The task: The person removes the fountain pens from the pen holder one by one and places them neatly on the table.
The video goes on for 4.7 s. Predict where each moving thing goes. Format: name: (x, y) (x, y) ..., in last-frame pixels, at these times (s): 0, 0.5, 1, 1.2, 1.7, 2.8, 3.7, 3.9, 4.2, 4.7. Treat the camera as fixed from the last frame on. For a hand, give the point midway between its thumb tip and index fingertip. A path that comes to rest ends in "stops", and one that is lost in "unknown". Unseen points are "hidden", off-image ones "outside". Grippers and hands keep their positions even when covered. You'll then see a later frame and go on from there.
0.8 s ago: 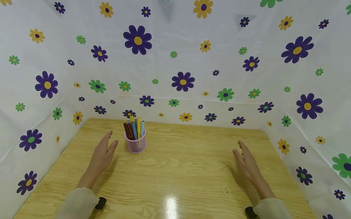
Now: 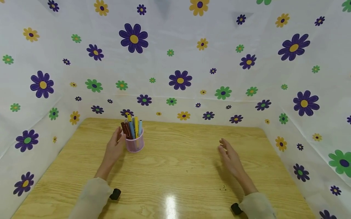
pink pen holder: (134, 142) (134, 143) (139, 144) (141, 145) (146, 149) (158, 160) (160, 165) stops
light blue fountain pen: (140, 131) (140, 130) (145, 132) (147, 134) (153, 138) (165, 149) (168, 155) (167, 155) (168, 152) (169, 147)
yellow fountain pen: (137, 130) (136, 130) (142, 132) (144, 132) (149, 137) (162, 147) (164, 152) (166, 157) stops
left hand: (124, 129) (126, 129) (131, 131) (133, 132) (138, 135) (151, 144) (155, 148) stops
right hand: (220, 141) (209, 141) (200, 142) (197, 142) (192, 143) (172, 142) (169, 146) (169, 146) (169, 144) (172, 139)

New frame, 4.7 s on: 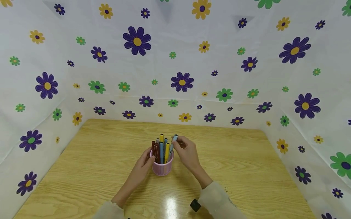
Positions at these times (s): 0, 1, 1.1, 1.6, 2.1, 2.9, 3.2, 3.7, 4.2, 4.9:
light blue fountain pen: (171, 148) (186, 134) (187, 134) (194, 135) (203, 137) (201, 146) (198, 151) (191, 160) (185, 165) (181, 169)
right hand: (173, 140) (190, 125) (191, 125) (200, 125) (208, 126) (206, 135) (202, 139) (194, 146) (189, 151) (184, 154)

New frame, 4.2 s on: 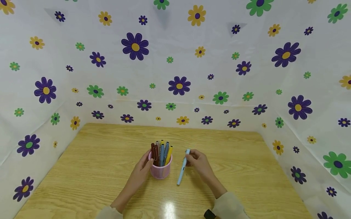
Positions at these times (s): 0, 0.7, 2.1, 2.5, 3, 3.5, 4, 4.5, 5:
light blue fountain pen: (183, 167) (180, 171) (178, 174) stops
yellow fountain pen: (168, 160) (168, 160) (168, 160) (168, 160) (168, 160) (168, 160) (167, 159) (168, 159) (173, 153)
right hand: (186, 153) (181, 156) (180, 158) (181, 156) (179, 151) (173, 149) (170, 149) (170, 149) (178, 142)

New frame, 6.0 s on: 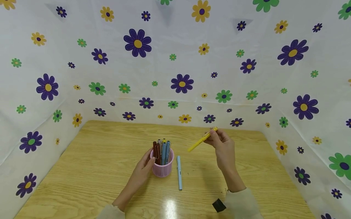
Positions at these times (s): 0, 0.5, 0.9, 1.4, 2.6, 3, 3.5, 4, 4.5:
yellow fountain pen: (202, 139) (214, 143) (213, 148) (208, 152) (193, 162) (190, 165) (186, 169) (184, 172) (184, 173)
right hand: (209, 130) (219, 131) (217, 134) (211, 139) (195, 147) (191, 151) (187, 155) (185, 158) (185, 159)

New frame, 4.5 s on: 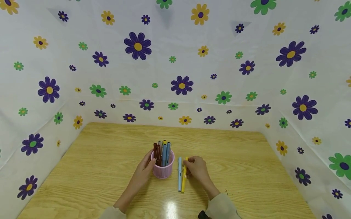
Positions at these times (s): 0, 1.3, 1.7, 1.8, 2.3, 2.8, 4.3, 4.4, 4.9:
steel blue fountain pen: (167, 156) (167, 156) (167, 156) (167, 156) (167, 156) (167, 156) (180, 143) (182, 142) (197, 136)
right hand: (186, 160) (186, 156) (183, 152) (182, 151) (175, 146) (170, 146) (187, 134) (189, 134) (205, 128)

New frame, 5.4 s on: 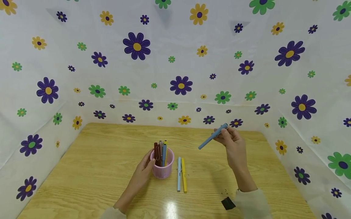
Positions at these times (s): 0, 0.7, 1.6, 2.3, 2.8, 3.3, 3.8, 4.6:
steel blue fountain pen: (213, 136) (223, 143) (213, 152) (205, 158) (200, 163) (196, 168) (191, 172) (189, 175)
right hand: (220, 128) (228, 132) (215, 139) (207, 145) (201, 149) (196, 154) (191, 157) (189, 160)

